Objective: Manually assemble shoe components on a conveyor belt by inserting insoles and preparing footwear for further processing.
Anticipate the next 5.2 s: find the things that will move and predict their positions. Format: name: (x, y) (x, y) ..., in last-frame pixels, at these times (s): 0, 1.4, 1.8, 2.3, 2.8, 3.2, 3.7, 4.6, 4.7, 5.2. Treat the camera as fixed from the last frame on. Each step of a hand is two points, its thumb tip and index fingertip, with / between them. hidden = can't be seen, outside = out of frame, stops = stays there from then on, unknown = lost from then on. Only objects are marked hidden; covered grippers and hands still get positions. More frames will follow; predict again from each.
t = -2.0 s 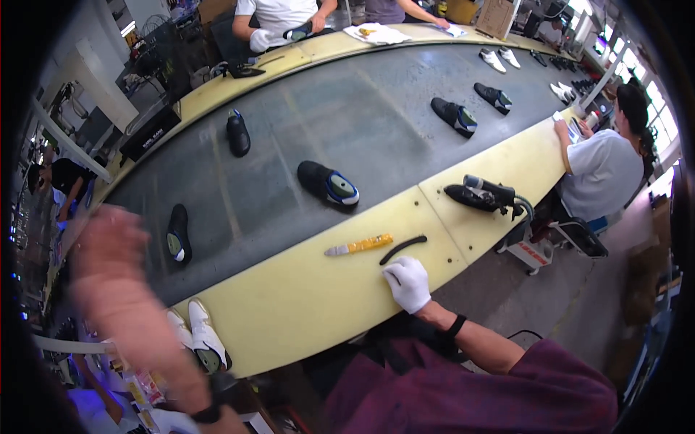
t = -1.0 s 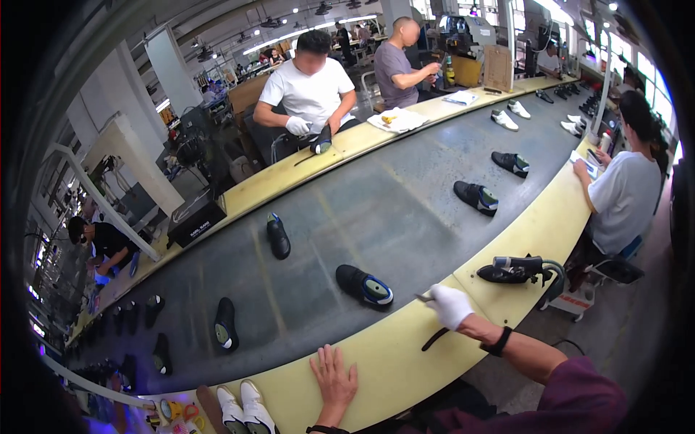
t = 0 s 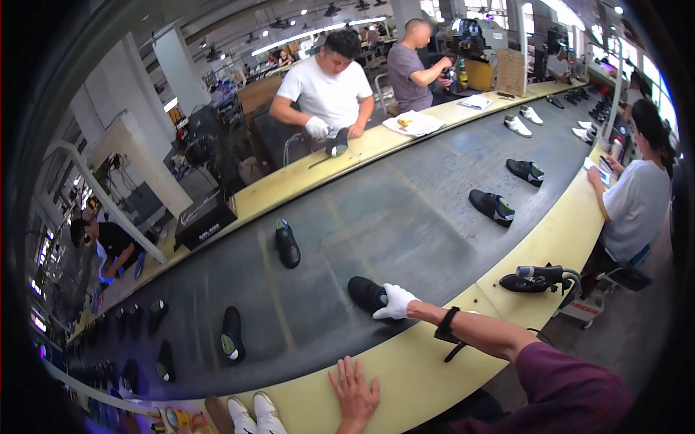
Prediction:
black strap shoe with blue lining: (374, 297) (441, 397) (436, 394) (431, 387) stops
left hand: (376, 381)/(356, 363) (406, 411)/(384, 378) (415, 404)/(404, 376) (416, 395)/(400, 371) stops
right hand: (373, 315)/(384, 290) (435, 391)/(420, 384) (425, 382)/(422, 365) (419, 378)/(419, 362) stops

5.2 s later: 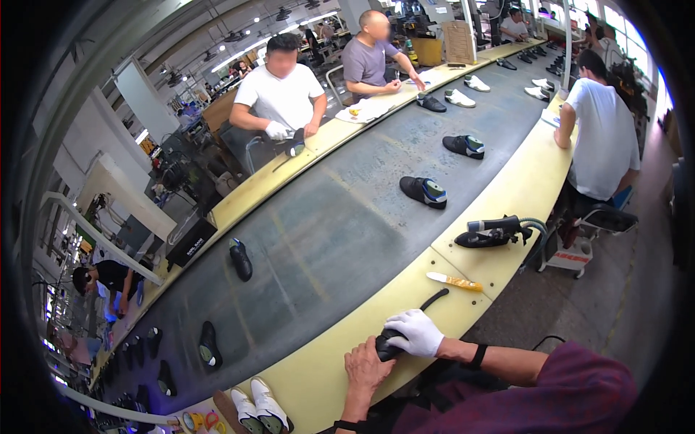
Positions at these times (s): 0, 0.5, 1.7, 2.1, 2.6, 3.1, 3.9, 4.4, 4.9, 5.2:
black strap shoe with blue lining: (389, 345) (389, 344) (399, 334) (399, 337) (400, 337) (397, 333) (393, 350) stops
black steam iron with hose: (489, 234) (489, 234) (489, 236) (486, 234) (490, 231) (471, 265) (405, 335) (409, 329) (408, 330) (401, 328)
left hand: (392, 360)/(372, 338) (393, 360)/(372, 339) (402, 351)/(372, 337) (382, 374)/(370, 355) (381, 372)/(371, 357) (377, 368)/(366, 353) (379, 374)/(370, 358) stops
right hand: (388, 342)/(387, 329) (388, 342)/(388, 327) (478, 236)/(485, 227) (476, 244)/(480, 228) (477, 237)/(482, 226) (466, 260)/(467, 255) (401, 354)/(416, 335) (393, 346)/(408, 330) (396, 350)/(410, 334) (386, 348)/(400, 333)

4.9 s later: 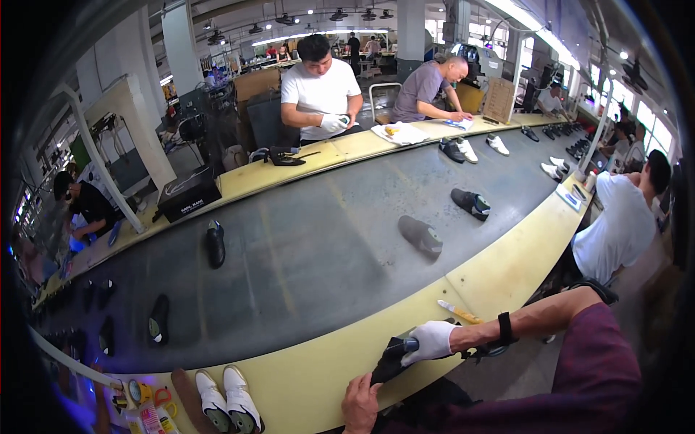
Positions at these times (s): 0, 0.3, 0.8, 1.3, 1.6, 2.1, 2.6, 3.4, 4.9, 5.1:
black strap shoe with blue lining: (391, 365) (388, 365) (386, 367) (390, 364) (406, 347) (406, 347) (395, 352) (398, 355) (398, 359) (401, 361)
black steam iron with hose: (418, 347) (414, 344) (414, 347) (420, 344) (488, 277) (496, 274) stops
left hand: (378, 384)/(368, 375) (377, 383)/(366, 373) (370, 387)/(357, 379) (388, 382)/(371, 368) (403, 376)/(402, 351) (406, 370)/(398, 350) (390, 353)/(374, 353) (395, 347)/(384, 343) (391, 375)/(394, 349) (394, 377)/(398, 351)
right hand: (402, 365)/(415, 353) (394, 361)/(406, 350) (394, 362)/(406, 350) (405, 360)/(412, 351) (466, 277)/(471, 274) (477, 263)/(484, 257) (395, 354)/(395, 336) (397, 353)/(407, 342) (406, 352)/(405, 348) (416, 357)/(410, 353)

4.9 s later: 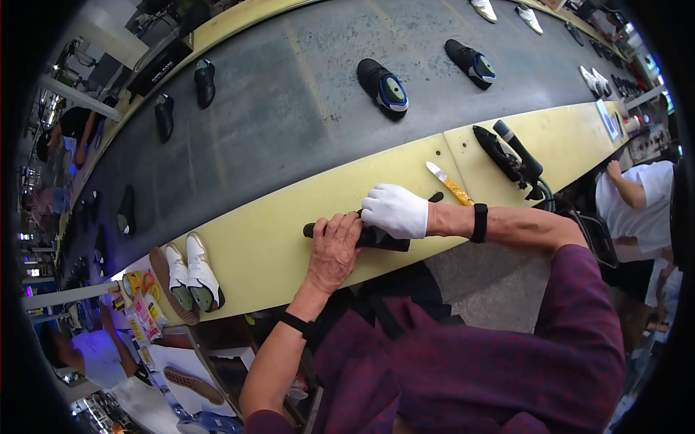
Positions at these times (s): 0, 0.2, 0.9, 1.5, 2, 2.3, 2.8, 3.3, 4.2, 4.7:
black strap shoe with blue lining: (363, 233) (366, 236) (358, 232) (344, 250) (341, 254) (338, 254) (315, 253) (234, 169) (207, 169) (196, 169)
black strap shoe with blue lining: (382, 88) (382, 88) (382, 88) (382, 88) (382, 88) (382, 88) (382, 88) (382, 88) (370, 177) (405, 255)
left hand: (355, 250)/(359, 220) (357, 254)/(362, 224) (349, 248)/(347, 240) (320, 262)/(310, 236) (323, 271)/(309, 241) (329, 270)/(314, 238) (327, 269)/(288, 244) (219, 162)/(228, 163) (279, 171)/(287, 156) (362, 206)/(334, 178)
right hand: (373, 226)/(373, 220) (385, 235)/(379, 228) (366, 218)/(372, 207) (370, 247)/(351, 257) (365, 245)/(348, 259) (357, 249)/(348, 258) (324, 297)/(330, 256) (355, 180)/(360, 157) (352, 178)/(349, 177) (428, 253)/(403, 249)

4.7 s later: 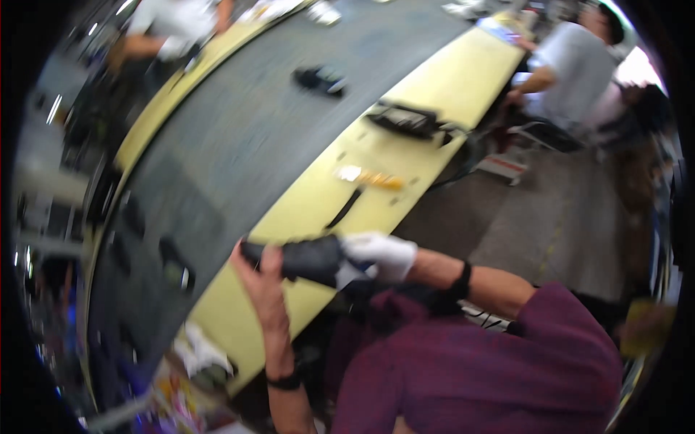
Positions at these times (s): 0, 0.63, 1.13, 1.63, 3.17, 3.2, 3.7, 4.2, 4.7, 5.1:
black strap shoe with blue lining: (307, 261) (287, 291) (308, 261) (300, 264) (303, 267) (302, 272) (277, 287) (277, 287) (301, 257) (309, 259)
black steam iron with hose: (405, 119) (405, 119) (387, 122) (347, 167) (309, 224) (312, 220) (290, 246) (297, 253) (383, 131) (384, 128)
left hand: (268, 244)/(246, 236) (261, 304)/(222, 284) (306, 296)/(286, 276) (300, 293)/(285, 282) (293, 285)/(285, 297) (293, 288)/(285, 301) (262, 356)/(272, 360) (271, 320)/(271, 320) (296, 262)/(279, 265) (319, 271)/(291, 259)
right hand: (344, 249)/(329, 258) (306, 267)/(308, 276) (373, 121)/(378, 97) (338, 177)/(348, 164) (300, 231)/(306, 219) (302, 229)/(308, 217) (280, 261)/(300, 241) (292, 276)/(306, 252) (357, 136)/(373, 133) (331, 152)/(322, 131)

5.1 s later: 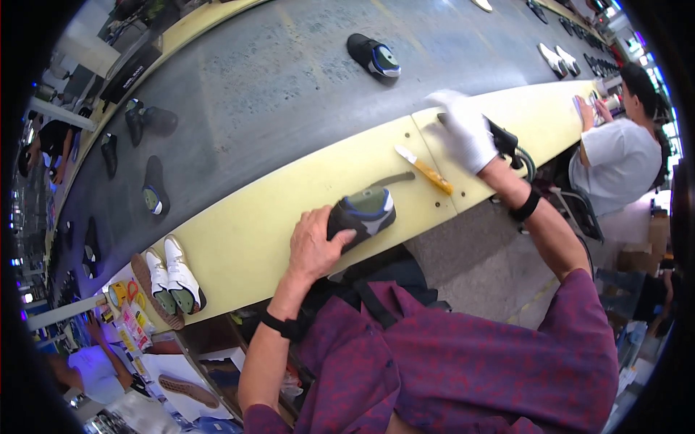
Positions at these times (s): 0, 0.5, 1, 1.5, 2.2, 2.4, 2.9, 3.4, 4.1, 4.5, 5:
black strap shoe with blue lining: (353, 220) (342, 208) (352, 211) (354, 209) (345, 211) (343, 213) (302, 236) (285, 240) (246, 195) (179, 165) (172, 165)
left hand: (351, 234)/(326, 206) (349, 234)/(343, 203) (335, 222)/(338, 192) (334, 223)/(337, 191) (332, 227)/(337, 188) (322, 225)/(332, 195) (277, 263)/(232, 227) (282, 253)/(293, 232) (239, 196)/(248, 191) (190, 178)/(174, 172) (188, 278)/(170, 284)
right hand: (426, 127)/(429, 101) (355, 217)/(343, 188) (353, 202)/(353, 193) (344, 189)/(344, 182) (367, 216)/(358, 198) (374, 216)/(357, 188) (332, 244)/(320, 229) (316, 274)/(316, 241) (321, 248)/(313, 219) (324, 236)/(317, 226) (214, 269)/(214, 246)

